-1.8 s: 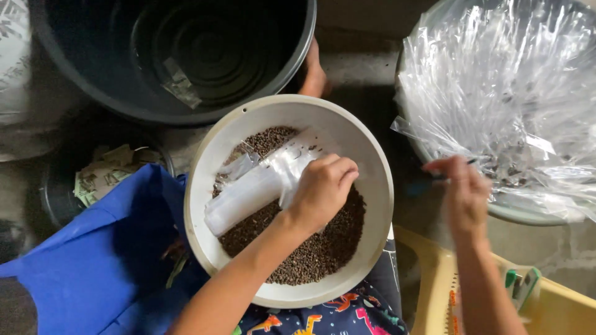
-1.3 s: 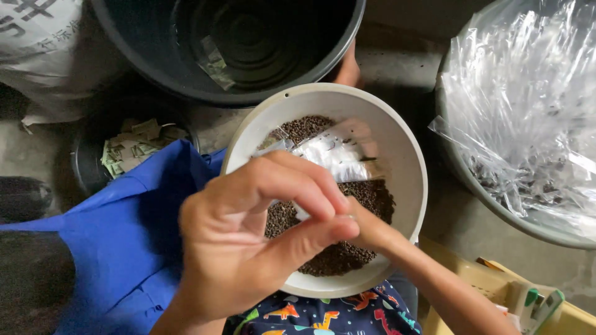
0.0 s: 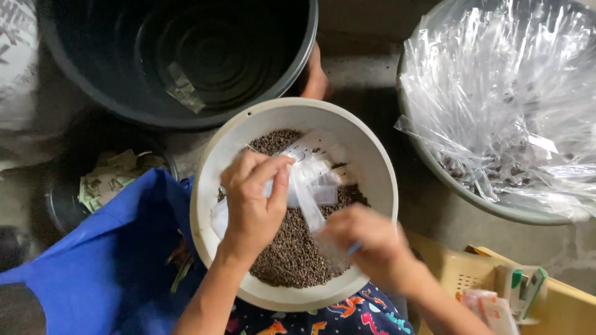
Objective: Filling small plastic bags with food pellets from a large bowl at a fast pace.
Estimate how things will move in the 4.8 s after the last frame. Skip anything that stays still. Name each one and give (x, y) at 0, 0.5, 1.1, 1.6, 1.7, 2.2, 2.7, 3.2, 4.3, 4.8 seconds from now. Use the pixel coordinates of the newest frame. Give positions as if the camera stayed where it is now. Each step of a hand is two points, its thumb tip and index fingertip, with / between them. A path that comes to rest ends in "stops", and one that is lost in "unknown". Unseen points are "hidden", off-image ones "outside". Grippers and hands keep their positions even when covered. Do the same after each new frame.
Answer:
small blue plastic spoon: (354, 248) (354, 220) (354, 194) hidden hidden hidden hidden (322, 198) (406, 192) (353, 180)
small clear plastic bag: (308, 200) (333, 182) (331, 195) (324, 210) (296, 188) (508, 123) hidden hidden hidden hidden
small clear plastic bag: hidden hidden hidden hidden hidden (298, 184) (311, 204) (280, 249) (333, 178) (334, 173)
left hand: (286, 168)/(295, 163) (329, 198)/(340, 194) (344, 227)/(345, 217) (325, 198)/(329, 201) (266, 166)/(270, 159) (343, 184)/(349, 178) (345, 197)/(354, 187) (301, 260)/(279, 248) (304, 178)/(310, 180) (326, 196)/(337, 198)
right hand: (337, 249)/(326, 238) (341, 183)/(350, 181) (341, 194)/(335, 193) (334, 205)/(329, 206) (328, 223)/(328, 227) (494, 148)/(505, 143) (330, 214)/(325, 216) (322, 190)/(316, 207) (377, 191)/(374, 188) (336, 178)/(342, 182)

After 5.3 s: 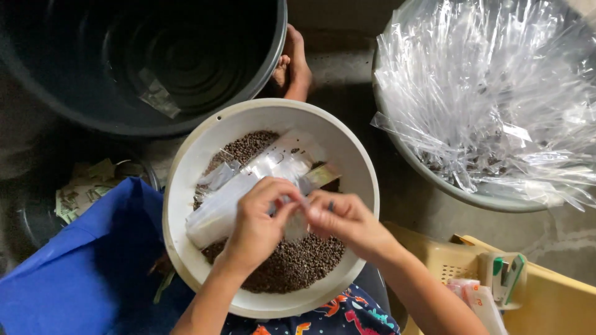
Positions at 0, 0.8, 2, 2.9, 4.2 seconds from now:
small blue plastic spoon: (398, 163) (471, 145) (299, 211) hidden hidden
small clear plastic bag: (298, 216) (469, 116) hidden hidden hidden
small clear plastic bag: hidden (280, 183) (243, 262) (264, 234) (314, 211)
left hand: (302, 203)/(301, 201) (326, 177)/(331, 180) (265, 270)/(241, 263) (261, 255)/(233, 242) (304, 213)/(299, 204)
right hand: (309, 214)/(309, 227) (457, 144)/(469, 131) (307, 187)/(299, 203) (282, 236)/(274, 214) (338, 216)/(321, 222)

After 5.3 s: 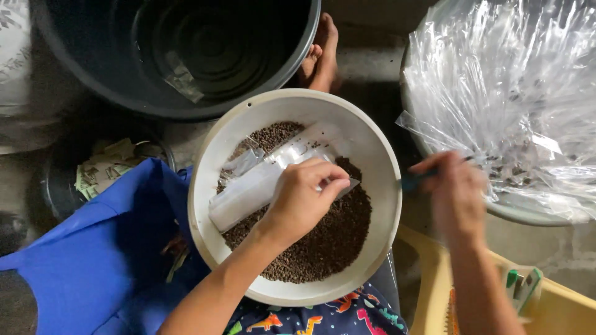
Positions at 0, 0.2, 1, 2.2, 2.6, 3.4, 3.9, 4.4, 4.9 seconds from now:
small blue plastic spoon: (430, 174) (353, 194) (327, 189) (348, 216) (388, 218) (349, 201) hidden hidden hidden
small clear plastic bag: (339, 189) (312, 196) (293, 269) (315, 219) (312, 187) (325, 207) (328, 196) (376, 134) (447, 108)
left hand: (344, 183)/(345, 181) (347, 189)/(357, 178) (299, 296)/(263, 276) (350, 236)/(337, 205) (284, 173)/(286, 168) (335, 210)/(339, 198) (334, 213)/(331, 205) (293, 117)/(290, 101) (284, 122)/(273, 103)
right hand: (455, 155)/(422, 167) (336, 201)/(331, 181) (318, 203)/(313, 200) (329, 235)/(318, 211) (359, 222)/(354, 222) (323, 212)/(327, 195) (336, 195)/(335, 178) (431, 176)/(419, 179) (425, 134)/(450, 109)

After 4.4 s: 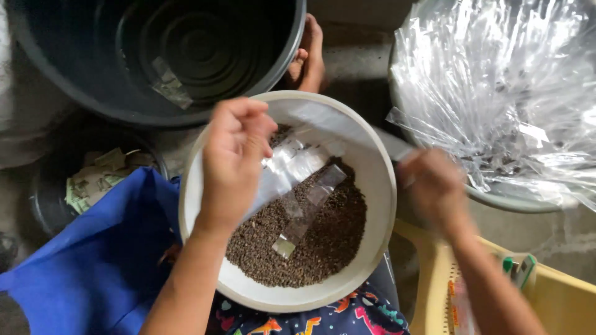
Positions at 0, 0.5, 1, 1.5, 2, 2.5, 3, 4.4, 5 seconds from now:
small blue plastic spoon: hidden hidden hidden (461, 81) (363, 186) (389, 185) (359, 199) hidden (344, 250)
small clear plastic bag: (359, 133) (429, 101) hidden hidden hidden hidden hidden hidden hidden
small clear plastic bag: (309, 210) (309, 210) (309, 210) (334, 191) (322, 196) (331, 186) (310, 180) (316, 200) (308, 197)
left hand: (268, 125)/(265, 109) (265, 128)/(253, 110) (259, 135)/(247, 117) (323, 214)/(323, 210) (294, 215)/(309, 212) (322, 198)/(331, 198) (327, 175)/(329, 173) (355, 209)/(335, 189) (305, 184)/(317, 165)
right hand: (416, 171)/(405, 174) (410, 128)/(432, 101) (401, 116)/(419, 102) (442, 94)/(464, 69) (353, 180)/(350, 172) (387, 175)/(377, 181) (370, 193)/(366, 165) (342, 211)/(340, 203) (329, 237)/(313, 245)

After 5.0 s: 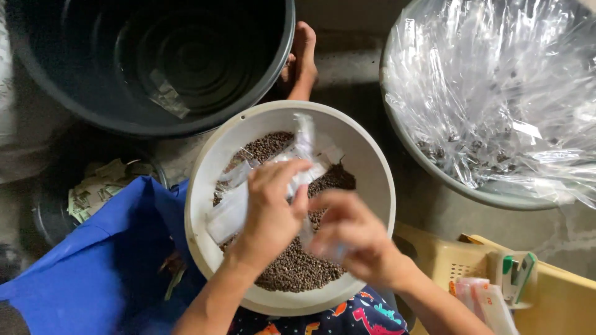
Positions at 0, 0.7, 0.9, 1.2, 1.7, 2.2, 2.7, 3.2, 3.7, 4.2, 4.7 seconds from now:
small blue plastic spoon: (341, 251) (343, 211) (352, 201) hidden hidden hidden (338, 186) (408, 168) (387, 176) (373, 182) (362, 186)
small clear plastic bag: (305, 200) (311, 228) (322, 207) (337, 149) (462, 110) hidden hidden hidden hidden hidden hidden
small clear plastic bag: hidden hidden hidden hidden (276, 169) (313, 200) (295, 261) (301, 202) (357, 195) (334, 193) (331, 200)
left hand: (303, 187)/(314, 168) (316, 204)/(317, 197) (328, 196)/(329, 202) (295, 113)/(298, 113) (329, 157)/(335, 155) (332, 216)/(332, 204) (319, 259)/(291, 250) (335, 207)/(322, 184) (343, 228)/(348, 232) (322, 202)/(335, 192) (334, 213)/(330, 199)
right hand: (326, 238)/(310, 247) (328, 219)/(324, 231) (334, 198)/(327, 195) (383, 210)/(377, 202) (463, 127)/(451, 127) (314, 193)/(304, 186) (345, 170)/(336, 183) (419, 165)/(405, 162) (383, 174)/(383, 179) (351, 192)/(341, 189) (341, 190)/(339, 188)

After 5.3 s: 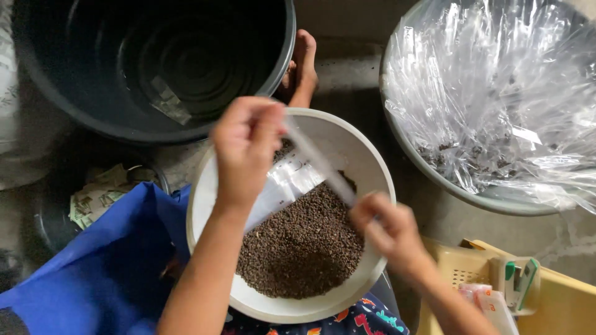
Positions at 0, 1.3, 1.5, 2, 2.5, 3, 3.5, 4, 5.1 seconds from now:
small blue plastic spoon: hidden (331, 191) (356, 199) (347, 230) (338, 260) (344, 198) (367, 196) (471, 153) hidden
small clear plastic bag: hidden (283, 244) (308, 244) (302, 214) (305, 218) (319, 201) (333, 201) (471, 121) hidden
left hand: (281, 110)/(285, 113) (307, 258)/(283, 241) (335, 255)/(326, 237) (341, 221)/(321, 205) (291, 178)/(298, 168) (319, 183)/(326, 182) (333, 196)/(338, 197) (351, 142)/(345, 135) (303, 280)/(241, 251)
right hand: (368, 225)/(357, 217) (329, 184)/(325, 198) (362, 178)/(353, 193) (329, 214)/(327, 210) (344, 256)/(310, 245) (330, 195)/(319, 200) (338, 190)/(333, 182) (458, 148)/(464, 153) (314, 228)/(308, 214)

